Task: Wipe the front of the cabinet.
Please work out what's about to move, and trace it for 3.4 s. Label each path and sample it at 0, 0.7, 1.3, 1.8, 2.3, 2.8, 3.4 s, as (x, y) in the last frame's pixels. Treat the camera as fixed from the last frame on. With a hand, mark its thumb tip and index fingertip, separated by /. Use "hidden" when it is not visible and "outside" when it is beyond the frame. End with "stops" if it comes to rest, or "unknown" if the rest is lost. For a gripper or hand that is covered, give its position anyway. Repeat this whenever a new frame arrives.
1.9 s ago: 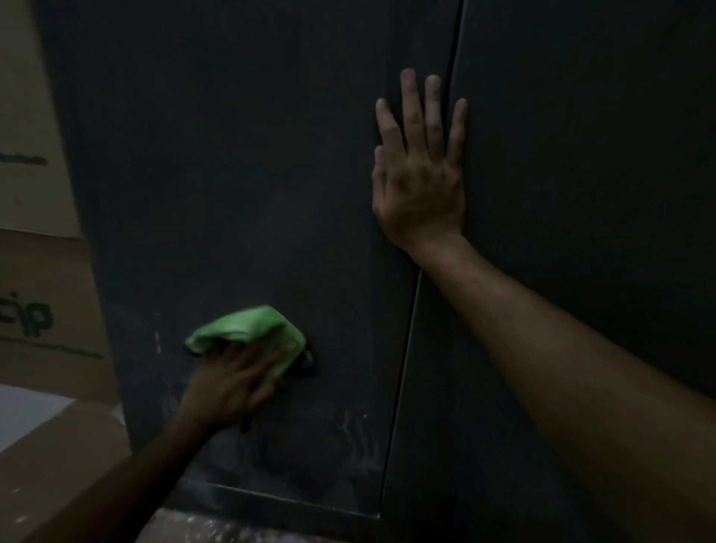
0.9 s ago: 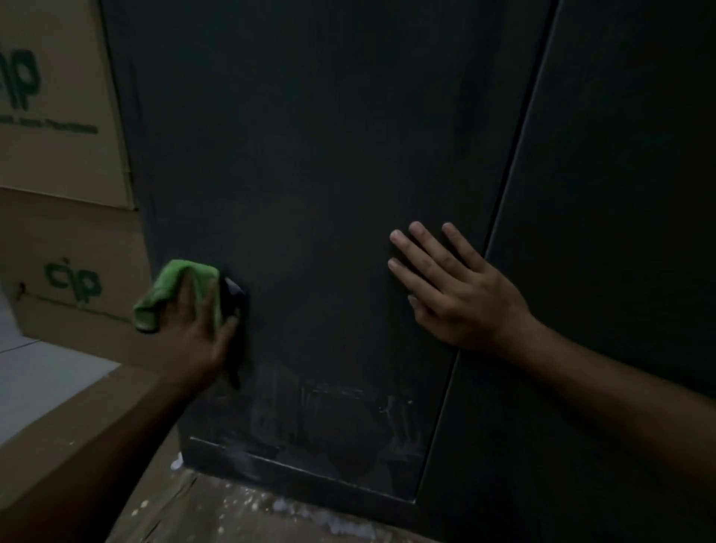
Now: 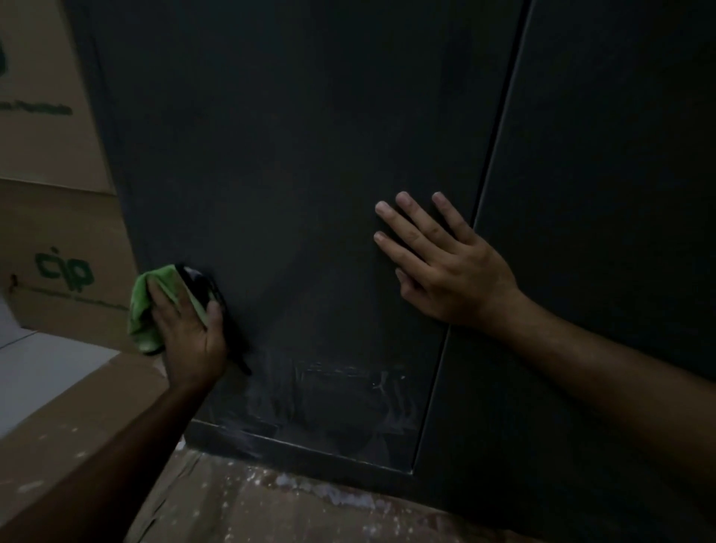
green cleaning cloth: (171, 308) (132, 184) (215, 317) (254, 347) (310, 347) (351, 341) (379, 421)
left hand: (215, 300)/(169, 278) (184, 188)/(140, 150) (265, 312)/(213, 294) (295, 366)/(274, 332) (348, 385)/(348, 343) (387, 384)/(398, 342) (368, 465)/(389, 441)
right hand: (404, 260)/(386, 222) (404, 262)/(386, 223) (403, 261)/(386, 222) (404, 260)/(388, 223) (406, 260)/(387, 224) (443, 315)/(424, 277) (455, 336)/(445, 299)

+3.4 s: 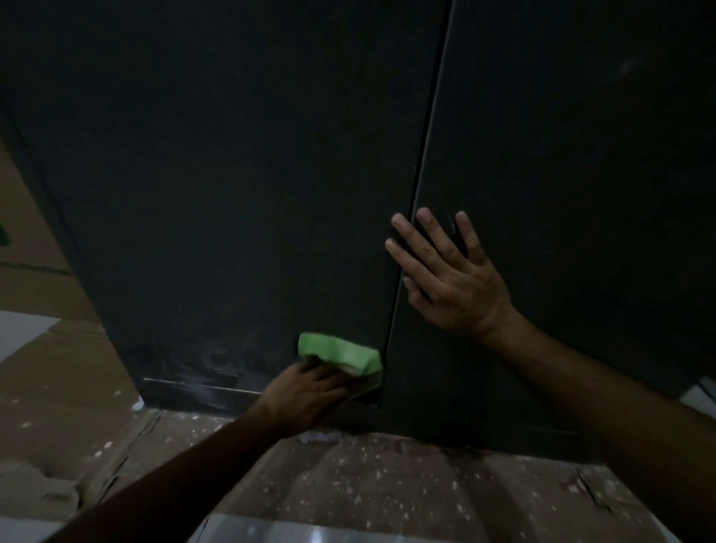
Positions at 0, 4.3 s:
green cleaning cloth: (341, 362) (214, 364)
left hand: (331, 403)/(352, 380) (221, 337)/(192, 347)

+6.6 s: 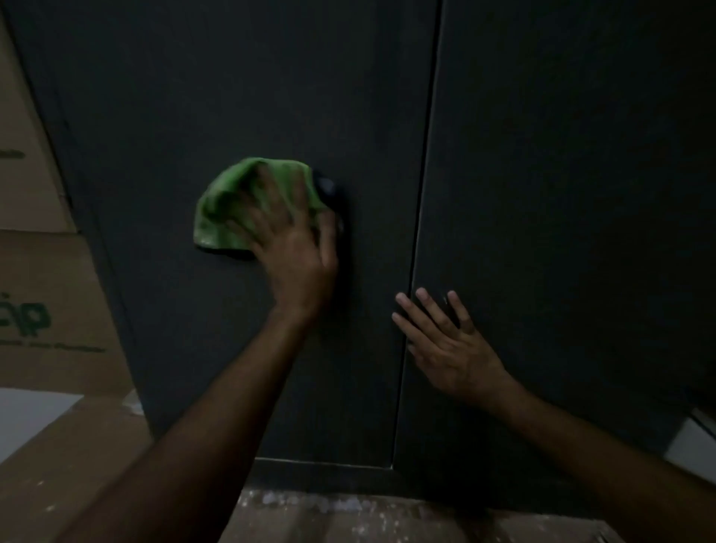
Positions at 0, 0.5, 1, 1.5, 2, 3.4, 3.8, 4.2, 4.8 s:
green cleaning cloth: (263, 204) (286, 174) (381, 199) (409, 280) (488, 322) outside outside (580, 149) (569, 145)
left hand: (328, 215)/(293, 177) (355, 198)/(326, 146) (435, 237)/(421, 184) (440, 312)/(449, 275) (543, 352)/(567, 322) (703, 290)/outside outside (577, 187)/(625, 131) (588, 181)/(622, 109)
right hand: (413, 340)/(399, 307) (460, 321)/(449, 287) (612, 288)/(622, 249) (650, 315)/(677, 270) outside outside outside (709, 311)/outside (715, 174)/(715, 139)

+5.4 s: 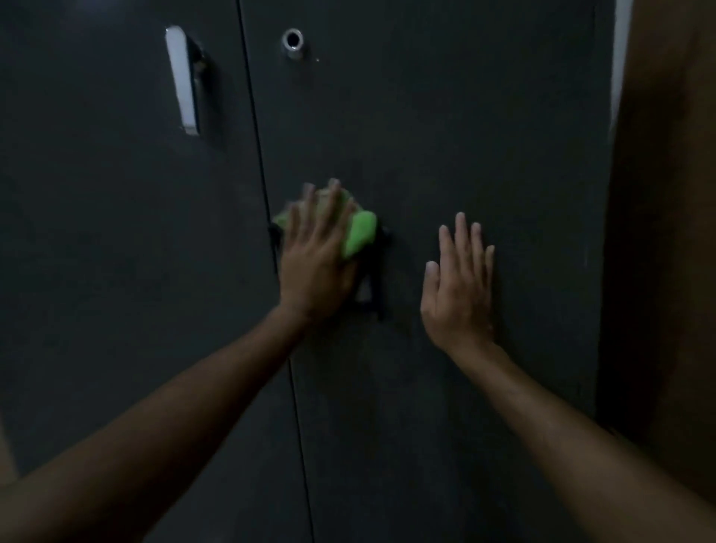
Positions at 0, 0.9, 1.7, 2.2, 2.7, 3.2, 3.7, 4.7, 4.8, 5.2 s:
green cleaning cloth: (329, 227) (109, 232) (131, 81) outside outside outside outside outside outside outside
left hand: (356, 250)/(347, 199) (139, 244)/(118, 203) (179, 106)/(148, 50) outside outside outside outside outside outside outside
right hand: (435, 264)/(446, 228) (296, 185)/(299, 153) (178, 89)/(168, 28) (160, 45)/outside outside outside outside outside outside outside

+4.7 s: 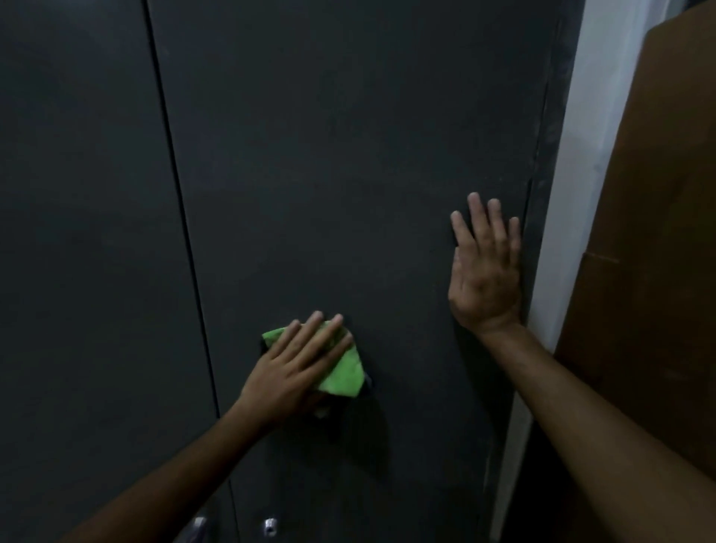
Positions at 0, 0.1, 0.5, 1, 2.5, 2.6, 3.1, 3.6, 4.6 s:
green cleaning cloth: (320, 360) (308, 333) (405, 339) (480, 275) (524, 145) (494, 131) (522, 80) (456, 54) (333, 153)
left hand: (333, 379)/(343, 327) (330, 347)/(332, 295) (415, 362)/(438, 308) (482, 300)/(514, 243) (528, 173)/(572, 117) (496, 168)/(544, 115) (527, 117)/(574, 53) (473, 87)/(506, 20) (349, 181)/(369, 110)
right hand: (462, 248)/(464, 209) (464, 250)/(464, 208) (512, 242)/(507, 194) (579, 196)/(570, 164) (544, 218)/(517, 228) (544, 217)/(516, 229) (538, 219)/(516, 231) (539, 219)/(516, 235) (499, 162)/(540, 140)

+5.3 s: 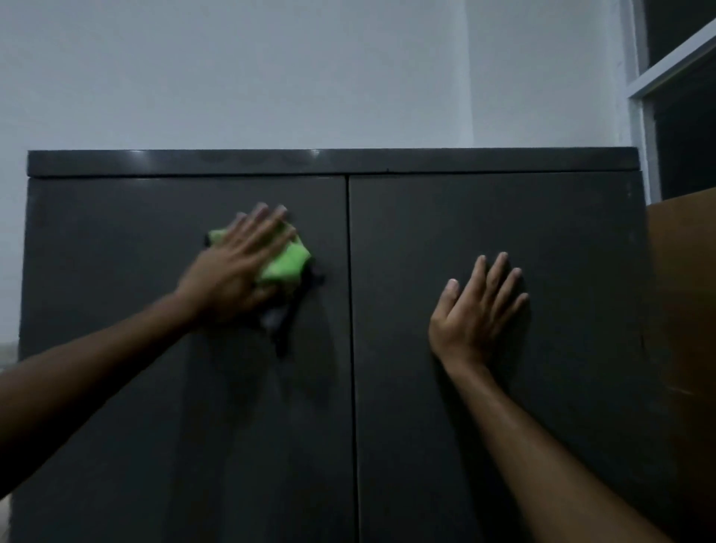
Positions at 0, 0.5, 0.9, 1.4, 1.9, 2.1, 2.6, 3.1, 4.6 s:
green cleaning cloth: (266, 260) (244, 353) (355, 368) (295, 288) (116, 267) (155, 329) (148, 315) (148, 222) (60, 405)
left hand: (283, 279)/(288, 223) (259, 372)/(274, 317) (369, 389)/(378, 329) (328, 305)/(302, 253) (151, 264)/(108, 228) (182, 346)/(187, 292) (173, 338)/(180, 283) (181, 245)/(170, 191) (86, 420)/(90, 362)
right hand: (454, 284)/(483, 263) (417, 288)/(428, 257) (443, 298)/(434, 262) (420, 299)/(433, 264) (301, 311)/(299, 283) (247, 337)/(245, 295) (251, 335)/(248, 291) (254, 336)/(249, 292) (241, 336)/(258, 293)

